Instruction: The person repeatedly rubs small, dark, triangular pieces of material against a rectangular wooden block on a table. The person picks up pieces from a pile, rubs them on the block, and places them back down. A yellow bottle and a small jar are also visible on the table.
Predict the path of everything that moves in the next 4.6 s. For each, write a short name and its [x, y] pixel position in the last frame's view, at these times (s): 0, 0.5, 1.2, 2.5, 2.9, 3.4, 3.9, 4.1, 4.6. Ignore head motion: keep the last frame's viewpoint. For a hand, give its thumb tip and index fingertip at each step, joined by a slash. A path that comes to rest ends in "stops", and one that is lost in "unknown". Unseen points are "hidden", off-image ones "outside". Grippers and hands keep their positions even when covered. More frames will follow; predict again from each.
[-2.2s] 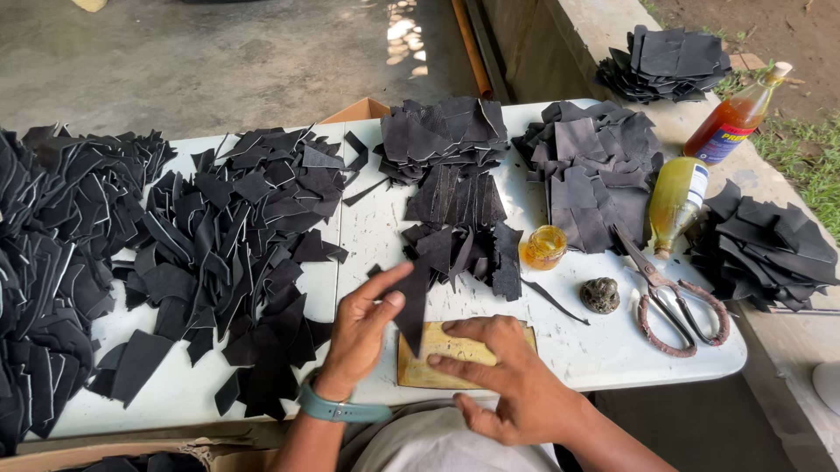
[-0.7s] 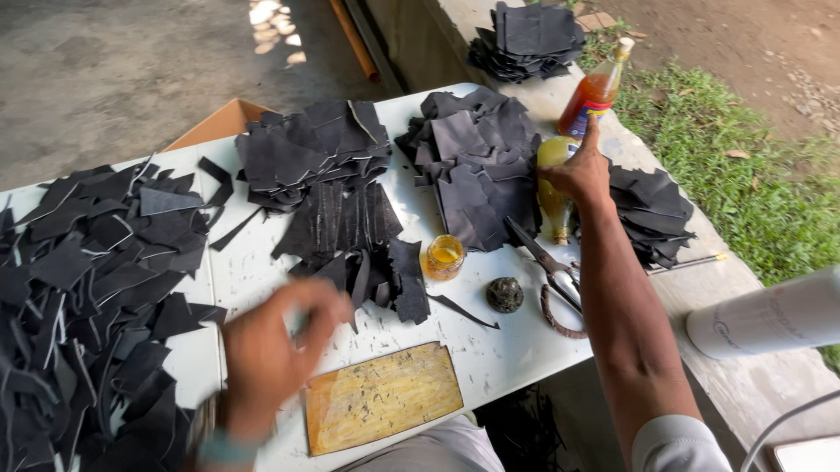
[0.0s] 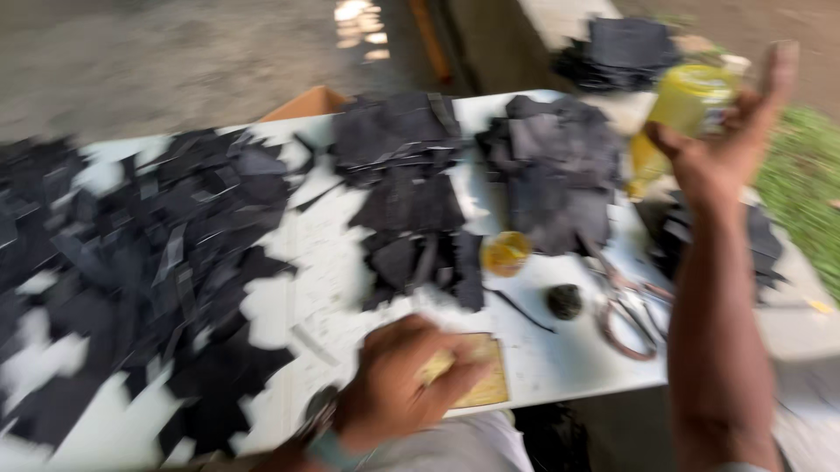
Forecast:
yellow glass bottle: [682, 111] [280, 217] outside outside outside outside outside outside outside
left hand: [491, 360]/[479, 333] [357, 248]/[256, 158] outside outside [36, 328]/outside [6, 332]/outside [0, 335]/outside [7, 334]/outside [13, 348]/outside
right hand: [724, 89]/[755, 90] [340, 234]/[388, 131] [272, 338]/[240, 229] [278, 389]/[237, 291] [307, 376]/[278, 278] [311, 366]/[281, 272] [317, 363]/[287, 273] [316, 363]/[288, 272] [323, 363]/[295, 271]

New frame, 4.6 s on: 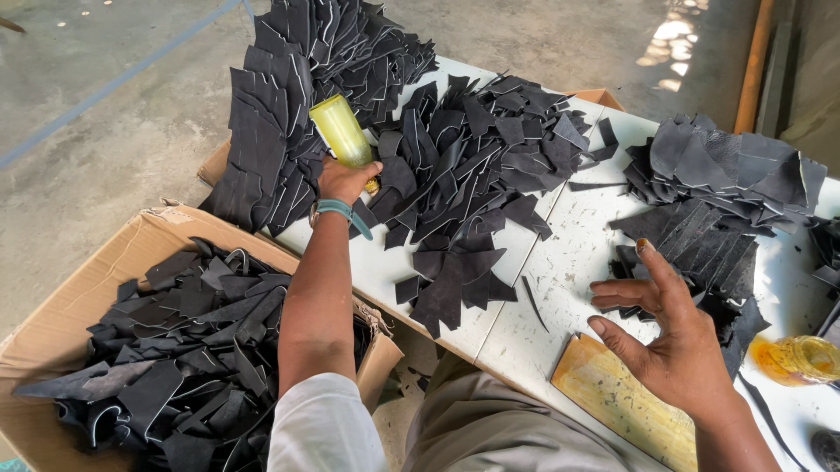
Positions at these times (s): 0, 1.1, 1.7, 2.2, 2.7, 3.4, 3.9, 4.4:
yellow glass bottle: [341, 135] [436, 154] stops
triangular black leather scrap: hidden hidden [563, 246] [571, 350] [579, 351] [591, 359] [636, 349] [664, 376]
left hand: [380, 167]/[333, 161] [510, 297]/[508, 290] [563, 222]/[559, 213] [585, 339]/[600, 327] [573, 342]/[601, 307] [579, 363]/[581, 332] [621, 343]/[634, 322] [663, 372]/[696, 338]
right hand: [597, 325]/[648, 240] [834, 411]/outside [783, 404]/outside [816, 396]/outside [776, 378]/[799, 360] [832, 425]/outside outside/[837, 402] outside/[756, 385]

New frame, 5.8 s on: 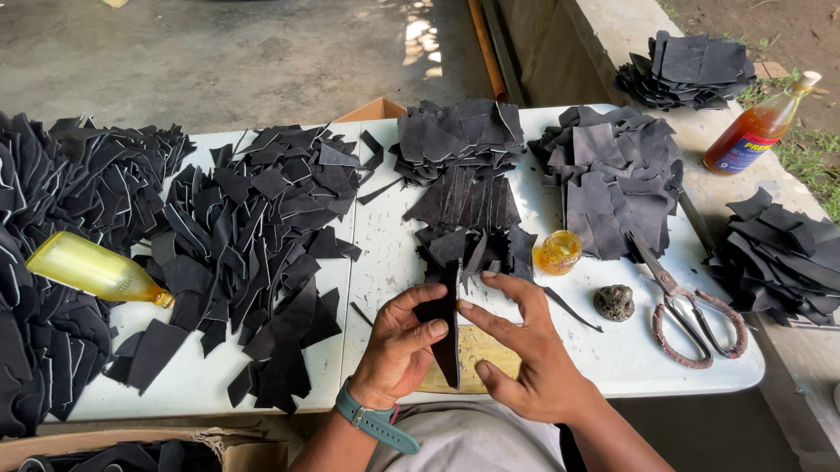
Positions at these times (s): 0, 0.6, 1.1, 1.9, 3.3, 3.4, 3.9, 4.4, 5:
triangular black leather scrap: [444, 325] [433, 317] [430, 311] [417, 293] [421, 222] [427, 211] [424, 211] hidden hidden
left hand: [440, 326]/[443, 291] [430, 321]/[431, 285] [436, 328]/[431, 292] [425, 334]/[414, 268] [403, 235]/[404, 232] [410, 213]/[412, 211] [396, 215]/[417, 215] [283, 289]/[277, 276] [327, 273]/[313, 237]
right hand: [482, 369]/[467, 309] [486, 389]/[466, 344] [474, 367]/[457, 319] [473, 391]/[453, 348] [565, 307]/[572, 258] [559, 309]/[568, 258] [548, 299]/[557, 263] [568, 273]/[568, 253] [567, 271]/[567, 257]

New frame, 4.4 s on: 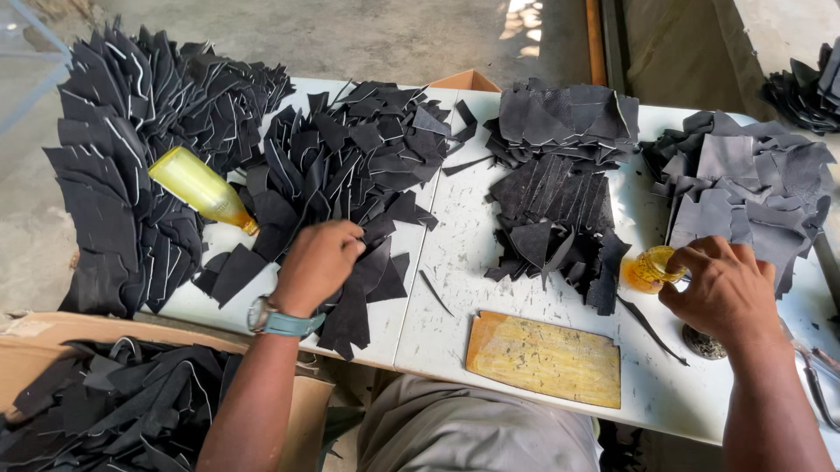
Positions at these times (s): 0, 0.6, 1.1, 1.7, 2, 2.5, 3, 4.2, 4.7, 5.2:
long curved black leather scrap: hidden [430, 250] [437, 306] [480, 317] [484, 338] [487, 331] [482, 343] [479, 318] [490, 332] [485, 335]
left hand: [365, 243]/[362, 230] [411, 237]/[404, 198] [431, 301]/[448, 295] [476, 298]/[483, 292] [477, 331]/[499, 308] [478, 334]/[492, 315] [465, 382]/[483, 323] [460, 305]/[451, 286] [477, 338]/[475, 313] [472, 389]/[468, 349]
right hand: [667, 292]/[672, 269] [667, 290]/[671, 274] [661, 302]/[665, 273] [693, 303]/[689, 269] [730, 295]/[739, 260] [496, 364]/[532, 293] [491, 373]/[525, 289] [525, 363]/[553, 291] [517, 362]/[536, 293] [523, 360]/[541, 292]

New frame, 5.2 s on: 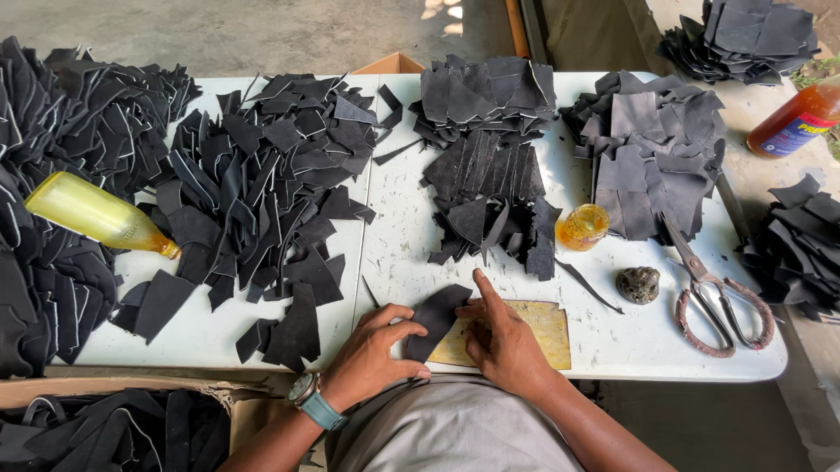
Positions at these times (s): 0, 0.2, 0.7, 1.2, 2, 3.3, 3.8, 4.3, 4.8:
long curved black leather scrap: [433, 319] [435, 320] [447, 300] [459, 304] [447, 306] [432, 272] [437, 273] [430, 240] [430, 238]
left hand: [428, 374]/[419, 335] [434, 334]/[425, 324] [450, 300]/[455, 278] [465, 301]/[473, 262] [454, 293]/[464, 256] [441, 294]/[434, 249] [447, 297]/[441, 252] [447, 297]/[443, 268] [446, 297]/[441, 258]
right hand: [473, 336]/[480, 267] [472, 335]/[482, 266] [530, 332]/[522, 264] [519, 331]/[505, 262] [494, 358]/[476, 309] [497, 361]/[480, 295] [483, 357]/[472, 293] [466, 322]/[491, 250] [482, 337]/[470, 290]

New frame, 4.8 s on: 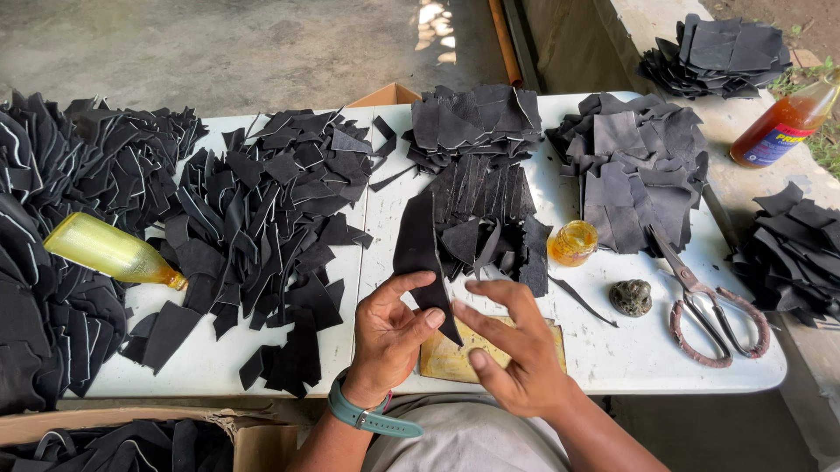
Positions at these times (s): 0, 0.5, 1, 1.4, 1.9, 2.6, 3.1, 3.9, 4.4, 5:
long curved black leather scrap: [421, 260] [439, 284] [443, 292] [430, 273] [437, 293] [432, 202] hidden hidden hidden hidden
notched black leather scrap: hidden hidden hidden hidden hidden hidden hidden [366, 280] [443, 340] [320, 298]
left hand: [439, 315]/[433, 278] [434, 327]/[437, 267] [434, 342]/[443, 279] [443, 333]/[446, 296] [425, 294]/[419, 284] [411, 215]/[425, 210] [301, 262]/[304, 248] [348, 272]/[345, 258] [428, 332]/[421, 308] [289, 283]/[294, 268]
right hand: [473, 353]/[461, 307] [471, 368]/[454, 312] [473, 373]/[456, 319] [512, 292]/[537, 222] [466, 345]/[501, 245] [503, 327]/[532, 252] [491, 364]/[483, 288] [489, 361]/[480, 289] [494, 360]/[486, 287] [464, 345]/[452, 276]

